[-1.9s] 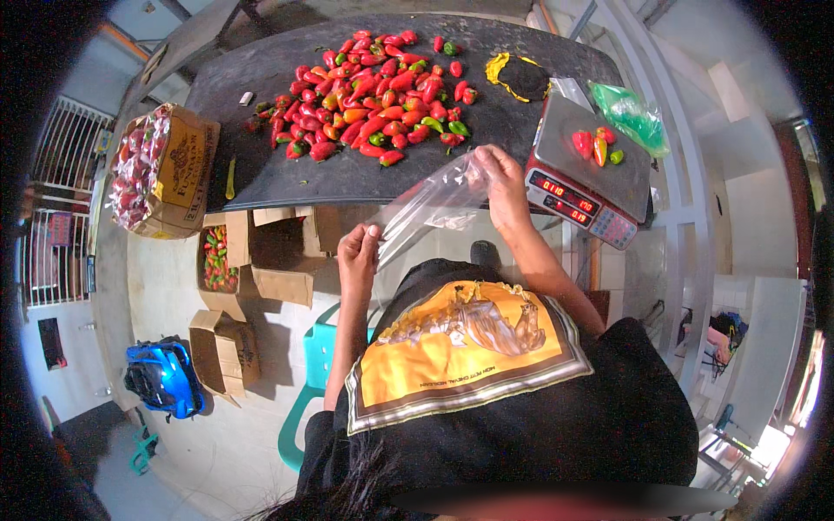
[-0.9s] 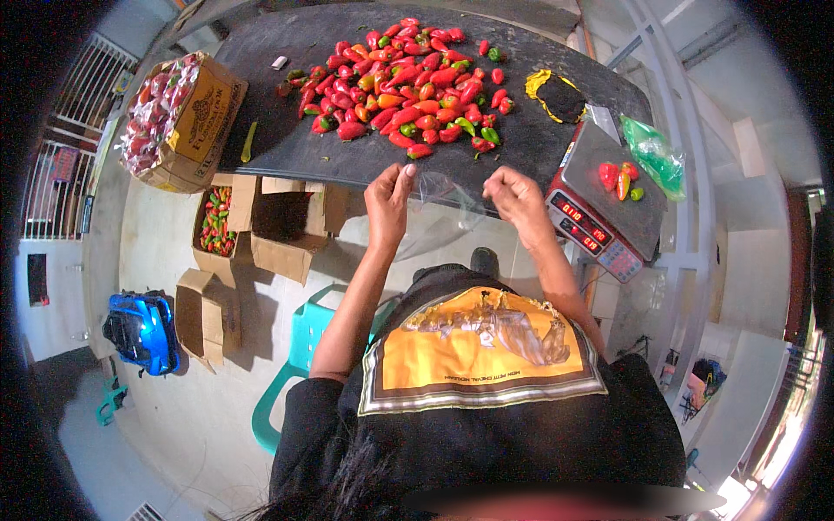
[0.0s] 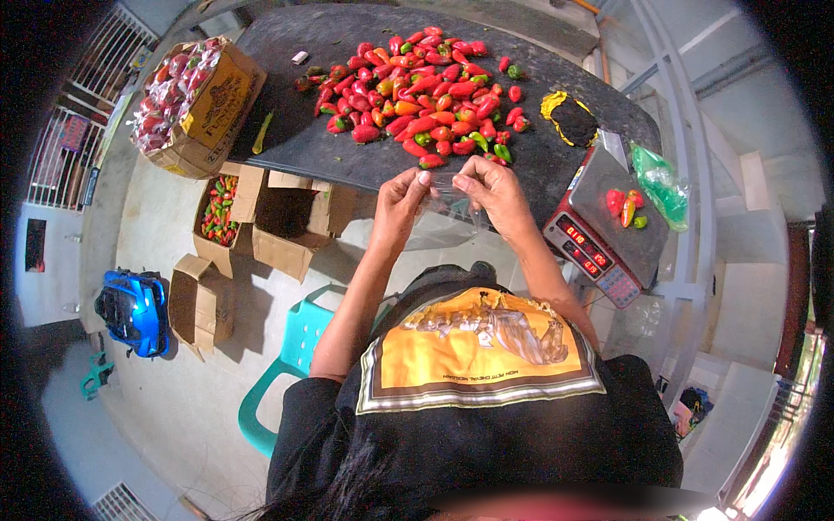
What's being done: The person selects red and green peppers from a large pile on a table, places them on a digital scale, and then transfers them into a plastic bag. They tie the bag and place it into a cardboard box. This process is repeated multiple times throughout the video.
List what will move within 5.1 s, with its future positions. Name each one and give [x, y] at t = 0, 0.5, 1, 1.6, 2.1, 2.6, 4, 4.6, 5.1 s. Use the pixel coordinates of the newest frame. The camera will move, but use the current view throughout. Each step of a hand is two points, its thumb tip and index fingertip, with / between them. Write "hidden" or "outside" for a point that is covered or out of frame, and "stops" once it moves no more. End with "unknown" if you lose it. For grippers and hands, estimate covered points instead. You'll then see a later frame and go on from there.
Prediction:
clear plastic bag: [446, 211] [424, 206] [441, 233] [425, 197] [464, 207] [477, 213] [505, 245] [475, 172] [515, 188]
red and orange pepper handful: [620, 206] [620, 206] [620, 206] [620, 206] [620, 206] [620, 206] [620, 206] [610, 202] [601, 194]
left hand: [431, 180]/[431, 194] [395, 154]/[398, 163] [424, 200]/[425, 202] [355, 192]/[360, 198] [451, 184]/[449, 188] [472, 194]/[468, 203] [503, 236]/[504, 233] [462, 176]/[452, 168] [511, 185]/[499, 175]
right hand: [456, 172]/[461, 187] [453, 217]/[451, 215] [430, 200]/[430, 194] [498, 196]/[496, 192] [480, 194]/[483, 198] [492, 197]/[498, 208] [535, 195]/[524, 208] [623, 216]/[621, 203] [603, 195]/[614, 184]

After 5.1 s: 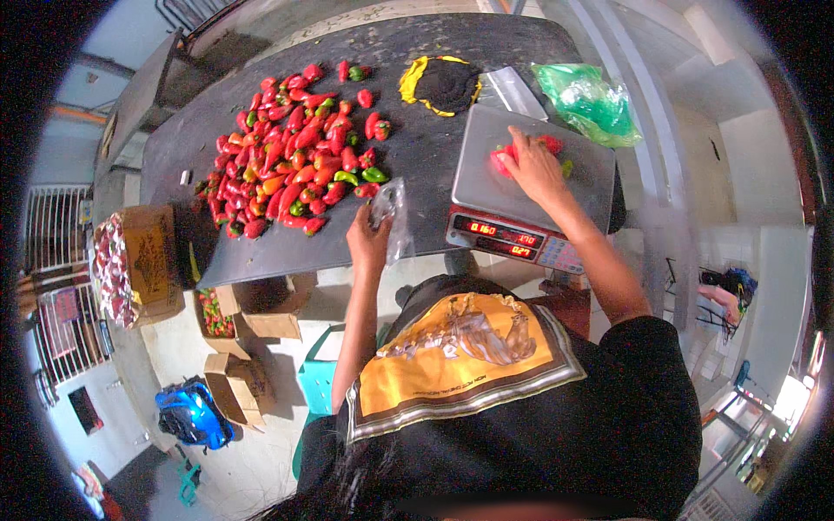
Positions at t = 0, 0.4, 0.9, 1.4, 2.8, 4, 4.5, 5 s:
clear plastic bag: [392, 216] [393, 221] [339, 227] [320, 233] [374, 203] [362, 195] [378, 190] [371, 213]
red and orange pepper handful: [504, 160] [454, 183] [358, 217] [346, 224] hidden [363, 223] stops
small red-orange pepper: [550, 145] [550, 145] [550, 145] [550, 145] hidden [393, 217] stops
small green pepper: [567, 168] [567, 168] [567, 168] [567, 168] [567, 168] [567, 168] [504, 148] [371, 199]
left hand: [385, 217]/[370, 212] [379, 216]/[372, 217] [370, 250]/[373, 238] [373, 242]/[380, 236] [387, 194]/[381, 191] [340, 154]/[342, 154] [361, 147]/[363, 148] [417, 190]/[409, 187]
right hand: [505, 162]/[515, 141] [447, 196]/[442, 174] [365, 214]/[356, 211] [337, 228]/[336, 209] [387, 192]/[383, 185] [505, 159]/[504, 141] [502, 164]/[499, 144] [390, 193]/[376, 187]

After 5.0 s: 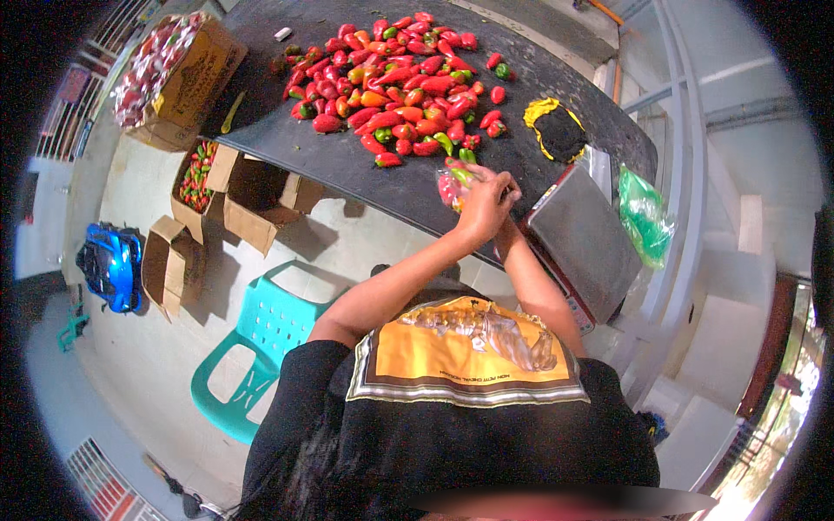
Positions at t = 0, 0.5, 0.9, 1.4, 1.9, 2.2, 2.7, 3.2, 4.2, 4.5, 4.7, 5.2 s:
clear plastic bag: [456, 186] [447, 167] [438, 145] [385, 176] [343, 169] [362, 129] [388, 192] [391, 231] [322, 230] [335, 258] [411, 155] [397, 187]
red and orange pepper handful: [448, 190] [437, 174] [416, 160] [353, 216] [347, 225] [365, 241] [392, 266] [370, 259] [316, 241] [322, 274] [402, 173] [396, 198]
small red-orange pepper: [465, 198] [446, 193] [434, 170] hidden hidden hidden hidden hidden hidden hidden hidden hidden
small green pepper: [461, 175] [418, 188] [385, 187] [347, 228] [322, 233] [337, 231] [390, 261] [368, 255] [330, 270] [317, 275] [395, 142] [390, 168]
left hand: [516, 196]/[511, 190] [446, 108]/[442, 109] [438, 125]/[442, 119] [361, 211]/[362, 132] [346, 181]/[364, 185] [373, 160]/[382, 140] [405, 239]/[414, 232] [392, 224]/[398, 236] [330, 215]/[333, 207] [333, 242]/[332, 234] [367, 137]/[375, 139] [383, 169]/[375, 161]
right hand: [478, 182]/[467, 168] [470, 159]/[481, 155] [482, 120]/[493, 104] [373, 168]/[371, 163] [330, 187]/[325, 136] [359, 202]/[349, 170] [373, 212]/[378, 199] [514, 128]/[498, 143] [387, 243]/[396, 244] [442, 198]/[449, 199] [395, 173]/[389, 175] [438, 166]/[444, 165]

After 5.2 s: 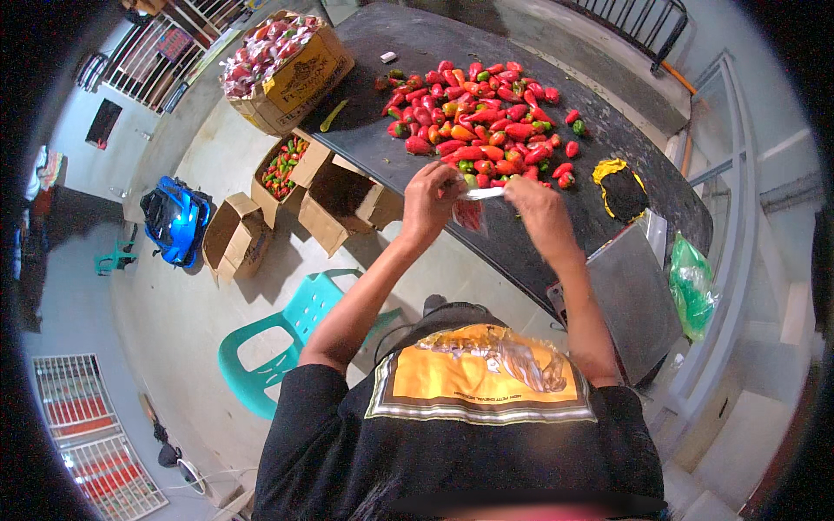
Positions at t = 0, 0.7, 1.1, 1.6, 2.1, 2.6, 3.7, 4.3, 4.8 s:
clear plastic bag: [470, 206] [499, 199] [512, 163] [486, 222] [431, 166] [463, 208] [503, 185] [404, 104] [362, 121]
red and orange pepper handful: [468, 215] [498, 208] [501, 172] [495, 224] [476, 218] [457, 211] [503, 195] hidden hidden
small green pepper: [469, 182] [503, 184] [490, 206] [474, 233] [436, 145] [479, 187] hidden hidden hidden
left hand: [461, 189]/[455, 181] [481, 183]/[482, 173] [494, 143]/[486, 142] [468, 200]/[464, 192] [423, 153]/[418, 147] [446, 171]/[448, 170] [494, 166]/[491, 163] [398, 108]/[399, 87] [359, 108]/[356, 101]
right hand: [508, 193]/[513, 195] [518, 194]/[524, 204] [472, 187]/[464, 190] [489, 173]/[497, 179] [434, 173]/[427, 175] [469, 164]/[463, 163] [505, 161]/[505, 167] [411, 97]/[411, 86] [372, 110]/[371, 102]

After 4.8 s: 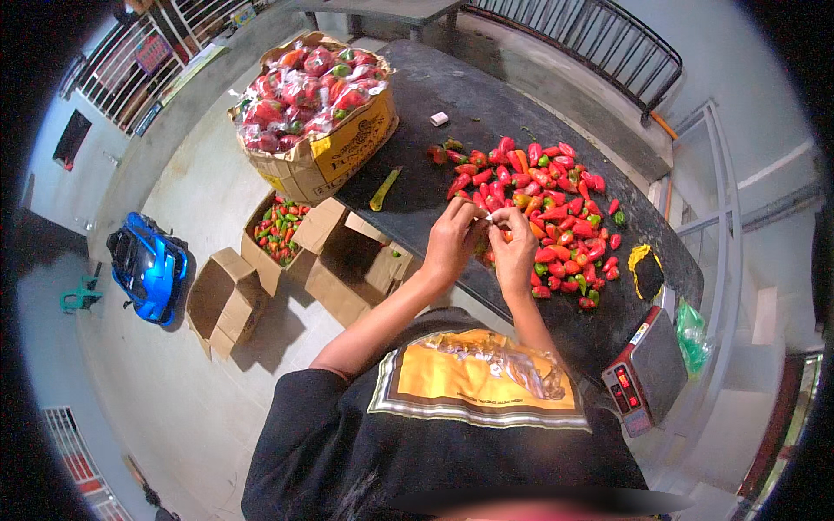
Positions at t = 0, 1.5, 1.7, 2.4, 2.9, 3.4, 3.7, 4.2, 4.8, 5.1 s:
clear plastic bag: [486, 240] [480, 233] [474, 221] [436, 238] [307, 54] hidden hidden hidden hidden hidden
small green pepper: hidden hidden hidden [429, 237] [302, 57] hidden hidden hidden hidden hidden
left hand: [483, 223]/[481, 214] [472, 222]/[473, 211] [468, 206]/[471, 192] [417, 207]/[414, 199] [310, 307]/[308, 304] [326, 305]/[324, 302] [377, 259]/[378, 255] [536, 289]/[538, 286] [555, 339]/[557, 335] [524, 364]/[524, 361]
right hand: [493, 225]/[496, 216] [488, 218]/[485, 209] [484, 211]/[481, 201] [436, 214]/[431, 214] [306, 40]/[307, 39] [300, 71]/[291, 60] [470, 210]/[464, 204] [568, 354]/[566, 350] [664, 314]/[666, 313] [648, 311]/[658, 306]

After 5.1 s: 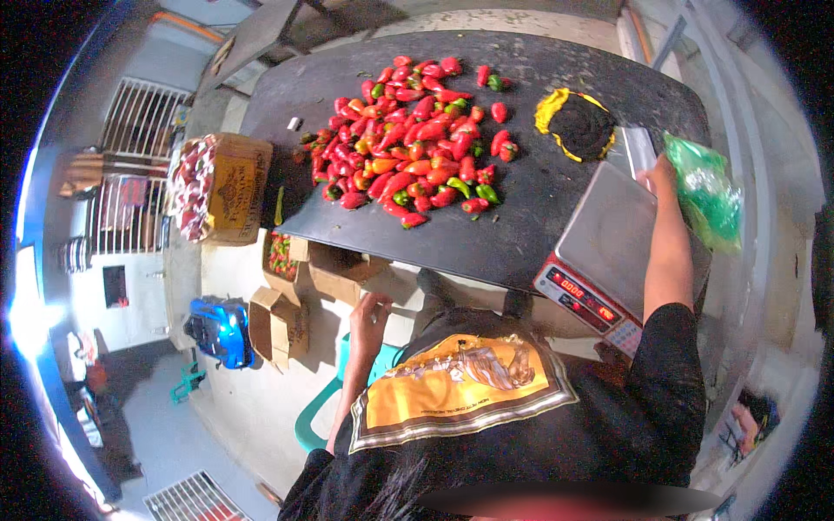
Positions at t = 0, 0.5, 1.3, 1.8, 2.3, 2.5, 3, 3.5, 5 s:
clear plastic bag: hidden [650, 155] [703, 124] [624, 144] [520, 214] [525, 177] [471, 222] [547, 219] [498, 257]
left hand: [389, 305]/[388, 301] [418, 281]/[417, 277] [446, 255]/[445, 250] [579, 173]/[568, 155] [487, 161]/[505, 176] [437, 178]/[455, 180] [445, 182]/[450, 189] [467, 196]/[473, 194] [479, 255]/[470, 266]
right hand: [646, 169]/[659, 157] [670, 152]/[672, 157] [725, 100]/[723, 100] [664, 95]/[652, 92] [537, 192]/[543, 194] [632, 145]/[632, 149] [575, 146]/[575, 109] [572, 197]/[575, 201] [523, 216]/[522, 220]

